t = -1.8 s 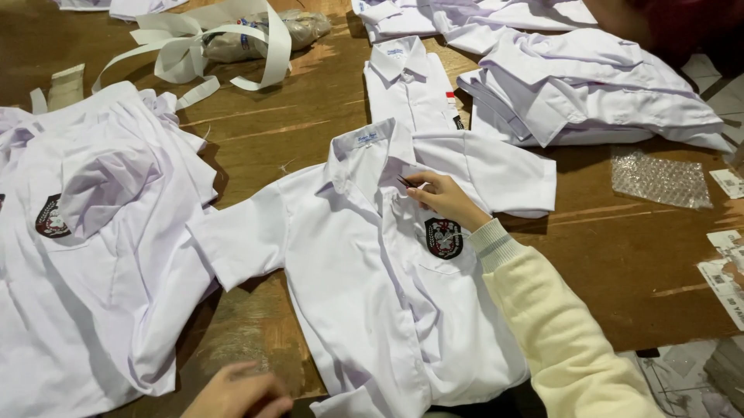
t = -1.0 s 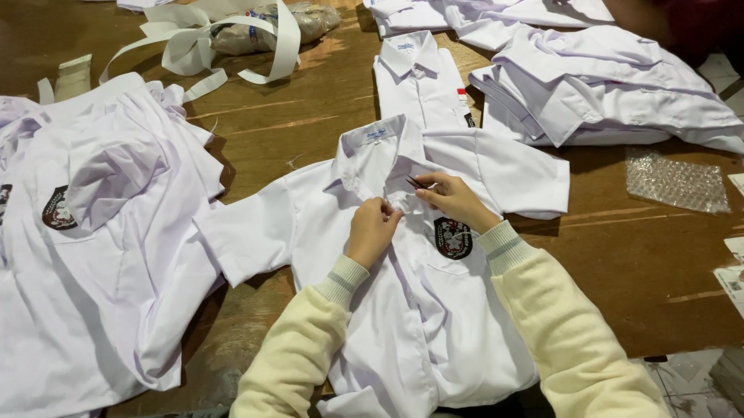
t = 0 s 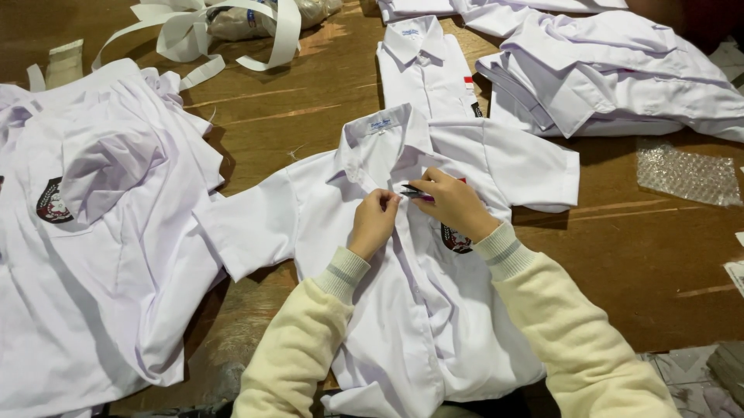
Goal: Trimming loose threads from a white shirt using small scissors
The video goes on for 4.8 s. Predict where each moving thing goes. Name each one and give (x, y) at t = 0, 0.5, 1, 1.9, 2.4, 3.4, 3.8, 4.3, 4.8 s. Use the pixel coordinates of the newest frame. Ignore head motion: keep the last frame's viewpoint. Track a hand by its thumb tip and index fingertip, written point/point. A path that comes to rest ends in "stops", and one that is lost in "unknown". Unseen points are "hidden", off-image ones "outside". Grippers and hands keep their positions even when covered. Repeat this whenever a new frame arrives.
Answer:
small black and purple thread scissors: (418, 194) (412, 191) (411, 190) (411, 190) (438, 185) (434, 228) (431, 231) (421, 234) (415, 234)
left hand: (397, 197)/(396, 199) (400, 199)/(397, 201) (400, 200)/(397, 202) (398, 201)/(396, 203) (415, 208)/(413, 207) (410, 233)/(416, 197) (407, 254)/(417, 194) stops
right hand: (415, 201)/(412, 186) (412, 200)/(408, 185) (413, 197)/(409, 186) (413, 194)/(408, 186) (428, 192)/(425, 175) (426, 240)/(421, 224) (425, 243)/(419, 227) (416, 247)/(411, 230) (411, 246)/(407, 231)

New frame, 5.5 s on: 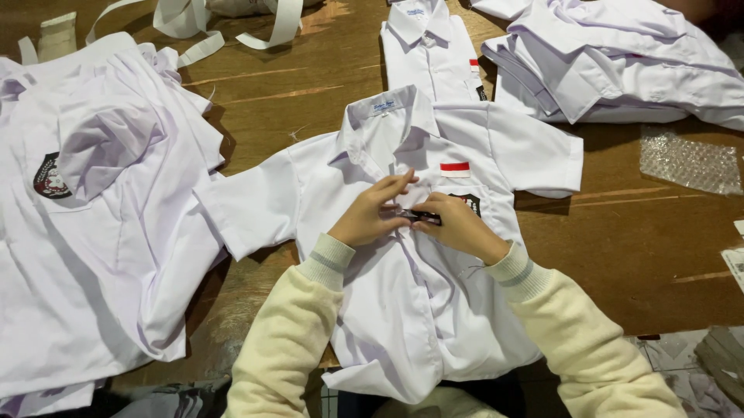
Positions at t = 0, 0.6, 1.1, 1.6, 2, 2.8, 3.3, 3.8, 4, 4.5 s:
small black and purple thread scissors: (423, 216) (441, 198) (446, 194) (447, 193) (441, 198) (422, 216) (418, 216) (416, 216) (420, 210) (441, 203)
right hand: (417, 224)/(412, 209) (431, 205)/(430, 192) (436, 201)/(435, 187) (436, 199)/(437, 183) (430, 207)/(429, 188) (420, 228)/(413, 209) (416, 226)/(410, 210) (415, 223)/(410, 212) (419, 217)/(414, 204) (422, 215)/(423, 203)

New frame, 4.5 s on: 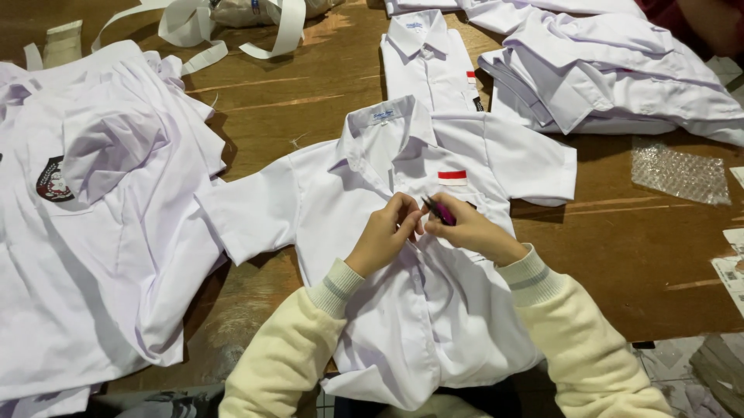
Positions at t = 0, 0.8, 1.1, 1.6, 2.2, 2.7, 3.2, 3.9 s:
small black and purple thread scissors: (439, 210) (441, 215) (444, 209) (454, 233) (439, 251) stops
left hand: (418, 213)/(417, 213) (427, 260)/(419, 247) (426, 257)/(431, 243) (423, 261)/(430, 234) (422, 265)/(431, 232) (421, 268)/(429, 230) stops
right hand: (422, 222)/(422, 210) (432, 234)/(428, 221) (430, 227)/(431, 214) (444, 249)/(437, 231) (433, 267)/(425, 248) (430, 271)/(425, 252) (430, 270)/(425, 255) (429, 272)/(423, 258)

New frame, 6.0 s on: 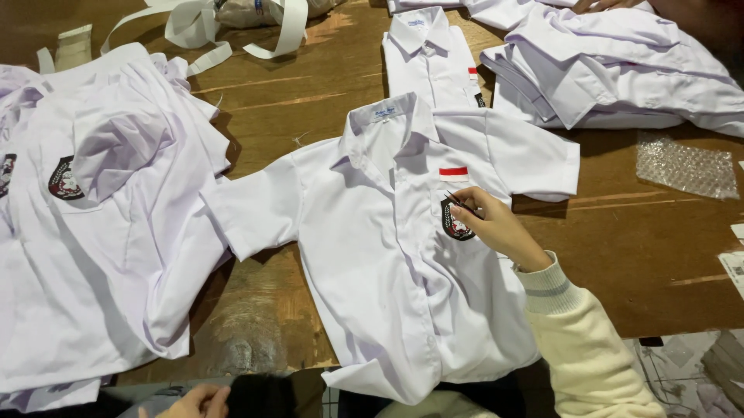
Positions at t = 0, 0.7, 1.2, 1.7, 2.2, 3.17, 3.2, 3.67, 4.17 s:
small black and purple thread scissors: (460, 203) (459, 215) (458, 215) (456, 216) (461, 208) (458, 217) (458, 218) (451, 224) (450, 226)
left hand: (224, 393)/(219, 388) (416, 244)/(411, 236) (414, 237)/(406, 233) (359, 263)/(355, 266) (421, 233)/(416, 228) (428, 216)/(424, 212) (427, 216)/(423, 212) (430, 213)/(427, 207) (431, 214)/(428, 208)
right hand: (453, 209)/(452, 201) (446, 236)/(453, 203) (445, 231)/(453, 203) (445, 231)/(453, 205) (450, 218)/(456, 197) (449, 223)/(449, 206) (449, 225)/(448, 208) (444, 233)/(440, 218) (444, 233)/(440, 221)

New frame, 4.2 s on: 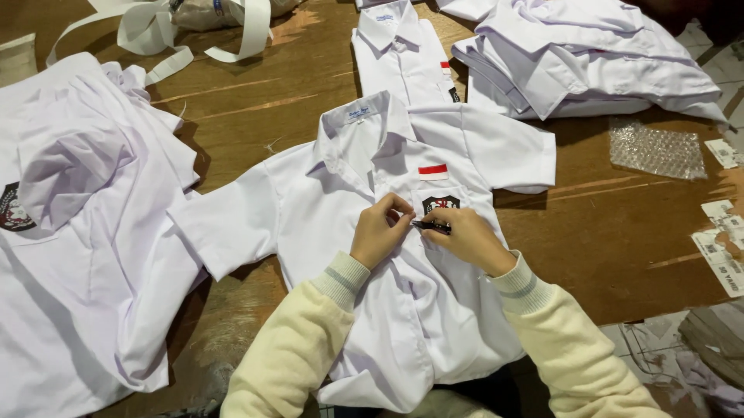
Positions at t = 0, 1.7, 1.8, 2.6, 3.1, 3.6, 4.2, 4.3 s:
small black and purple thread scissors: (432, 226) (464, 196) (465, 195) (461, 197) (444, 183) (441, 189) stops
left hand: (413, 216)/(410, 210) (222, 390)/(187, 394) (251, 362)/(233, 360) (417, 204)/(404, 200) (411, 193)/(404, 191) (407, 192)/(403, 185) (413, 193)/(405, 193) (413, 191)/(405, 191)
right hand: (427, 235)/(422, 223) (455, 197)/(457, 190) (454, 198)/(457, 189) (451, 201)/(455, 188) (433, 189)/(437, 176) (432, 195)/(434, 180) stops

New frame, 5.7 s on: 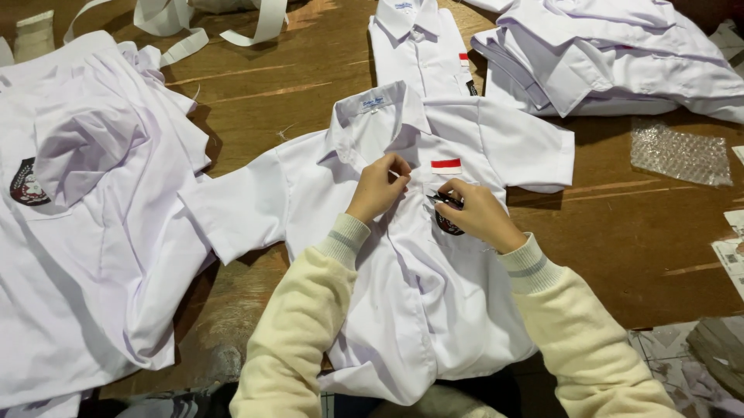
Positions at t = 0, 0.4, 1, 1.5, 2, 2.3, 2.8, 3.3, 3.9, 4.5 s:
left hand: (408, 180)/(410, 172) (408, 168)/(411, 164) (417, 164)/(417, 157) (420, 188)/(414, 181) (423, 178)/(418, 175) (424, 177)/(420, 175) (423, 177)/(420, 175) (421, 172)/(418, 169) (414, 166)/(415, 161) (418, 180)/(412, 178)

